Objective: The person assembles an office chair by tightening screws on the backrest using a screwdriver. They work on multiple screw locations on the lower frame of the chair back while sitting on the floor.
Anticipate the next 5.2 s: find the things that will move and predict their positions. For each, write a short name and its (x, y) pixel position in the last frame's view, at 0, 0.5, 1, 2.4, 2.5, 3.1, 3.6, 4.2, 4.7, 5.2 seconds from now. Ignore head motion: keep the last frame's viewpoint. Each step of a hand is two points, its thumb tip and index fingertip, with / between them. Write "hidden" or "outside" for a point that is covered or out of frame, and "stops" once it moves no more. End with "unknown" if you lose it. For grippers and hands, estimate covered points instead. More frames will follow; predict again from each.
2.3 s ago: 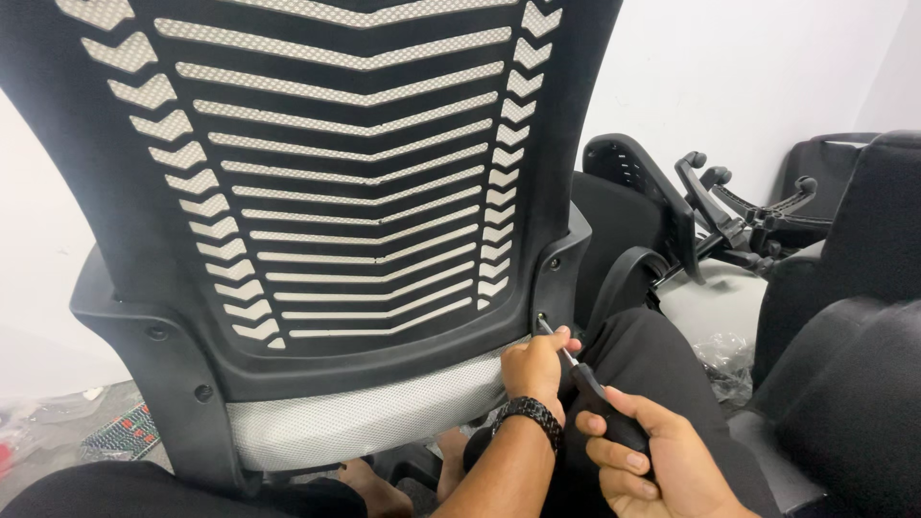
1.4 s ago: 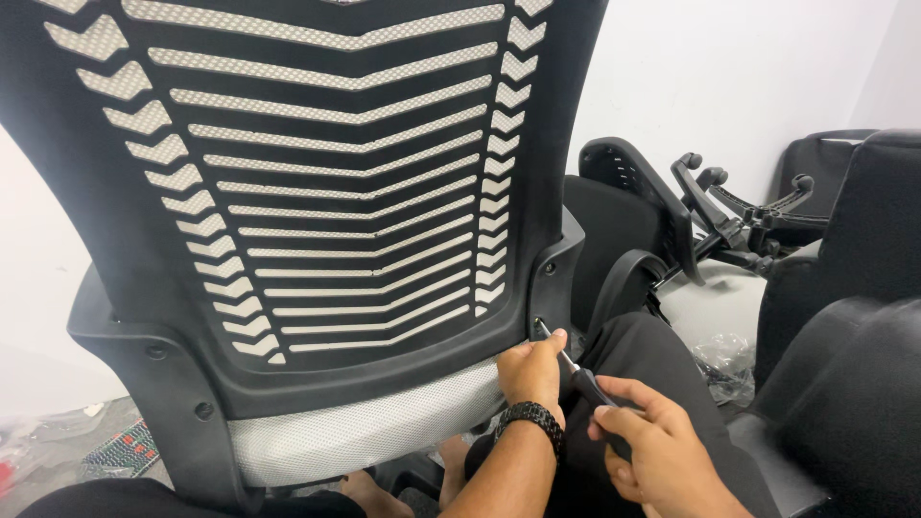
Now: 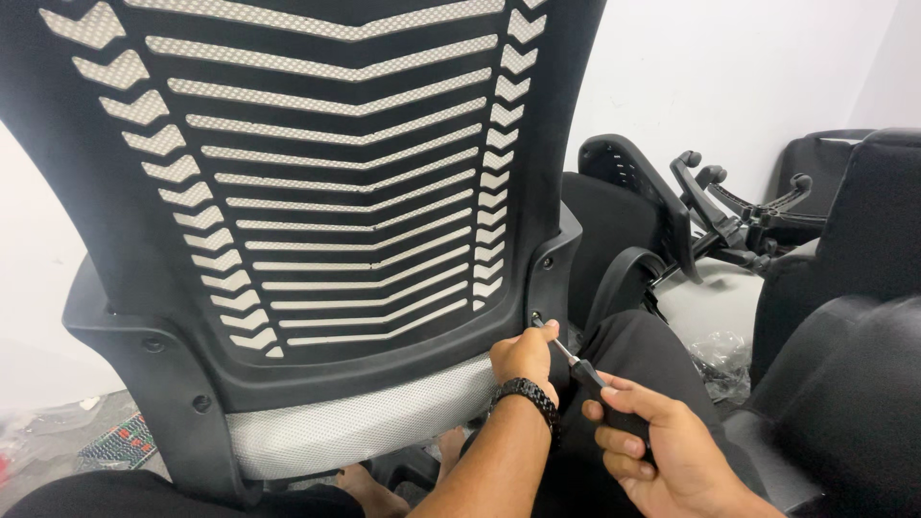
black-handled screwdriver: (593, 381) (585, 382) (587, 381) (584, 381) (583, 376) (586, 377) (593, 367) (602, 366) (593, 367) (603, 365)
left hand: (554, 322)/(544, 333) (551, 325)/(558, 333) (548, 322)/(557, 328) (545, 317)/(551, 322) (545, 318)/(549, 320) (548, 318)/(551, 325) (523, 316)/(525, 334) (537, 320)/(514, 335) stops
right hand: (612, 393)/(589, 381) (603, 408)/(594, 363) (592, 423)/(594, 355) (600, 436)/(587, 370) (588, 412)/(587, 355) (593, 401)/(584, 368) (597, 384)/(595, 377) (616, 374)/(602, 380) (606, 393)/(598, 346) (623, 408)/(608, 356)

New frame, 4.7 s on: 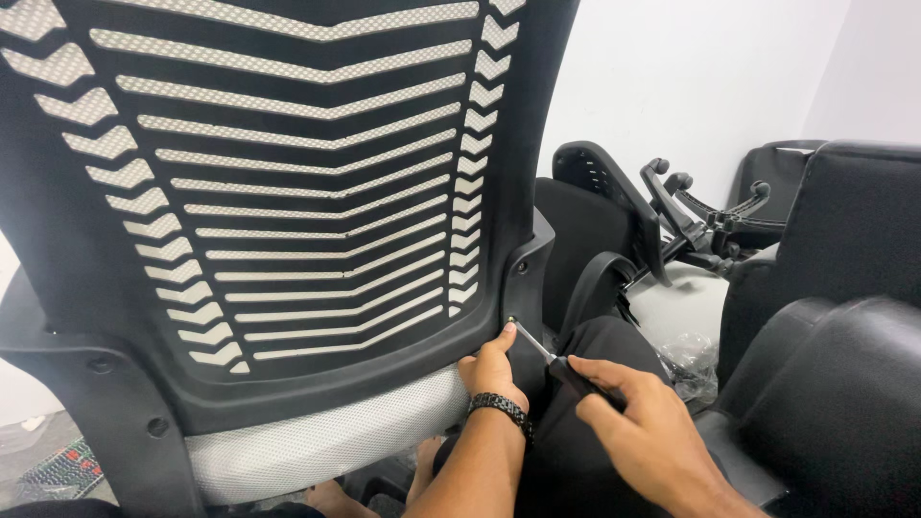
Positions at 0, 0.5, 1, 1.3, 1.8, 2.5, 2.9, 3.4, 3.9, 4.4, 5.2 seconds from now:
left hand: (510, 327)/(486, 347) (512, 325)/(484, 344) (511, 325)/(487, 346) (509, 323)/(487, 344) (508, 325)/(487, 343) (510, 327)/(488, 344) (511, 326)/(483, 346) (507, 327)/(484, 343) (506, 323)/(497, 336) (520, 327)/(504, 325) (518, 328)/(486, 342)
right hand: (580, 400)/(571, 352) (597, 414)/(581, 362) (601, 377)/(598, 361) (599, 379)/(584, 376) (577, 411)/(579, 365) (596, 419)/(583, 367) (584, 413)/(581, 378) (583, 403)/(574, 357) (574, 405)/(561, 351) (574, 428)/(564, 369) (574, 435)/(581, 386)

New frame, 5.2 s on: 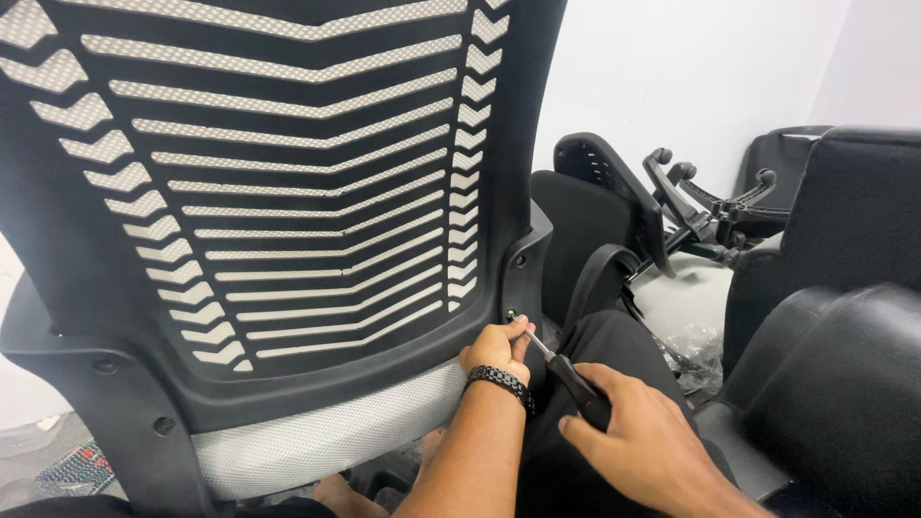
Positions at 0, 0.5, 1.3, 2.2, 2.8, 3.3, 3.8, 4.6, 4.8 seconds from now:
black-handled screwdriver: (566, 374) (568, 375) (572, 357) (559, 346) (553, 354) stops
left hand: (522, 322)/(489, 337) (521, 322)/(487, 336) (521, 314)/(505, 320) (515, 311)/(497, 318) (513, 309)/(498, 313) (511, 311)/(499, 315) (512, 313)/(493, 323) (512, 311)/(497, 316) (513, 312)/(502, 315)
right hand: (577, 428)/(585, 380) (607, 446)/(582, 368) (589, 397)/(593, 380) (598, 379)/(571, 328) (570, 392)/(541, 331) (572, 380)/(559, 354) (571, 370)/(561, 370) (574, 366)/(557, 341) (585, 399)/(558, 333)

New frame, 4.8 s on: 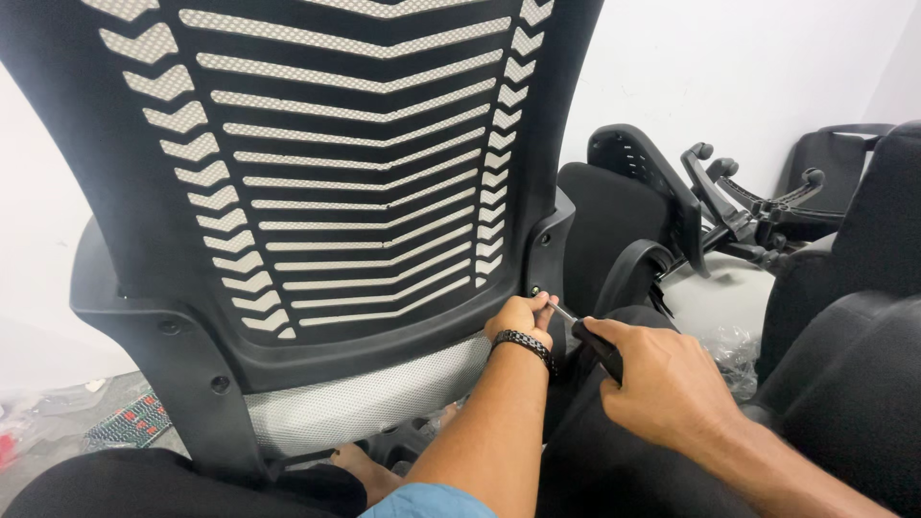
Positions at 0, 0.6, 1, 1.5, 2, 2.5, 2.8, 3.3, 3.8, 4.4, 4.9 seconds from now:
black-handled screwdriver: (587, 335) (587, 342) (589, 339) (580, 340) (573, 338) (573, 333) (568, 335) (574, 341) (586, 338) (581, 339) (589, 344)
right hand: (617, 382)/(592, 316) (617, 389)/(600, 335) (602, 343)/(583, 322) (608, 351)/(592, 333) (587, 387)/(592, 332) (601, 377)/(600, 329) (588, 358)/(583, 335) (579, 387)/(583, 351) (608, 389)/(601, 330) (601, 379)/(598, 343) (596, 361)/(577, 366)

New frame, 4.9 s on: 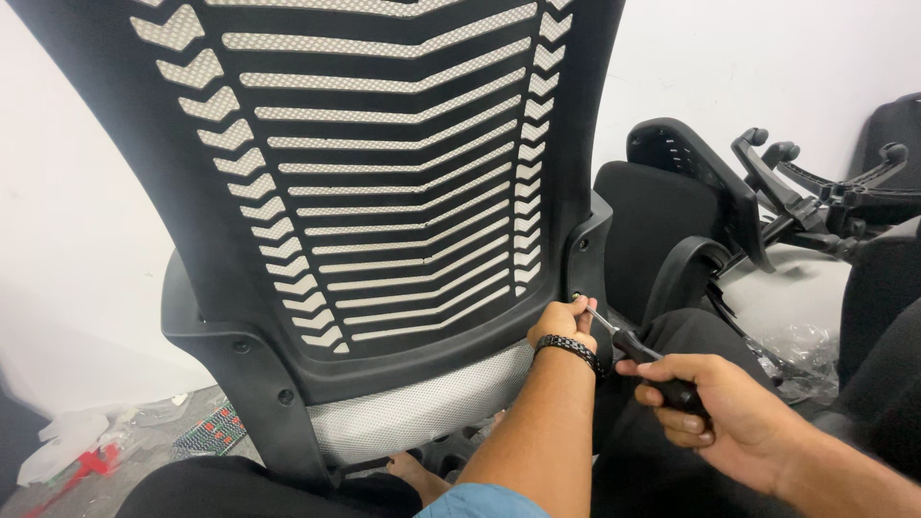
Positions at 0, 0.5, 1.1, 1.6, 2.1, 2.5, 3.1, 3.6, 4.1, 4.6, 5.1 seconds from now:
right hand: (643, 368)/(623, 373) (670, 363)/(660, 366) (657, 364)/(639, 348) (653, 399)/(639, 339) (661, 379)/(650, 322) (640, 386)/(631, 343) (638, 391)/(636, 342) (652, 377)/(645, 332) (631, 358)/(620, 334) (622, 361)/(611, 326) (658, 394)/(644, 337)

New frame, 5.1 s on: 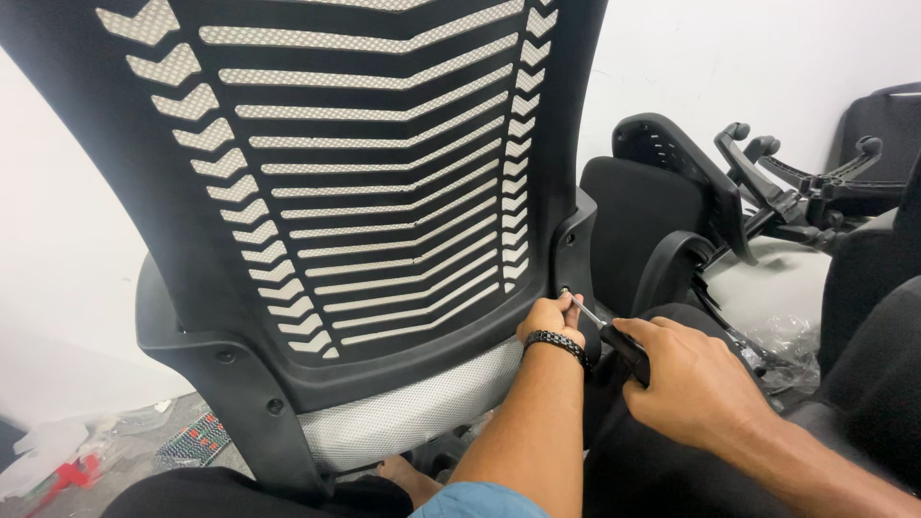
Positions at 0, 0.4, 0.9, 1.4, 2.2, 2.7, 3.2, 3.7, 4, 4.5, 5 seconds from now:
black-handled screwdriver: (613, 337) (625, 336) (623, 340) (625, 327) (623, 335) (617, 338) (630, 330) (658, 344) (668, 306) (616, 293) (619, 314)
left hand: (566, 294)/(562, 300) (569, 294)/(561, 299) (569, 294)/(563, 301) (571, 294)/(566, 297) (574, 297)/(559, 301) (567, 293)/(557, 301) (568, 295)/(552, 304) (558, 297)/(557, 303) (562, 303)/(559, 309) (566, 313)/(554, 329) (580, 332)/(571, 343)
right hand: (649, 390)/(634, 333) (637, 358)/(624, 321) (644, 356)/(622, 352) (639, 348)/(641, 322) (651, 378)/(639, 327) (650, 388)/(615, 327) (651, 362)/(646, 317) (678, 357)/(664, 370) (637, 332)/(642, 329) (592, 281)/(590, 292) (592, 287)/(583, 305)

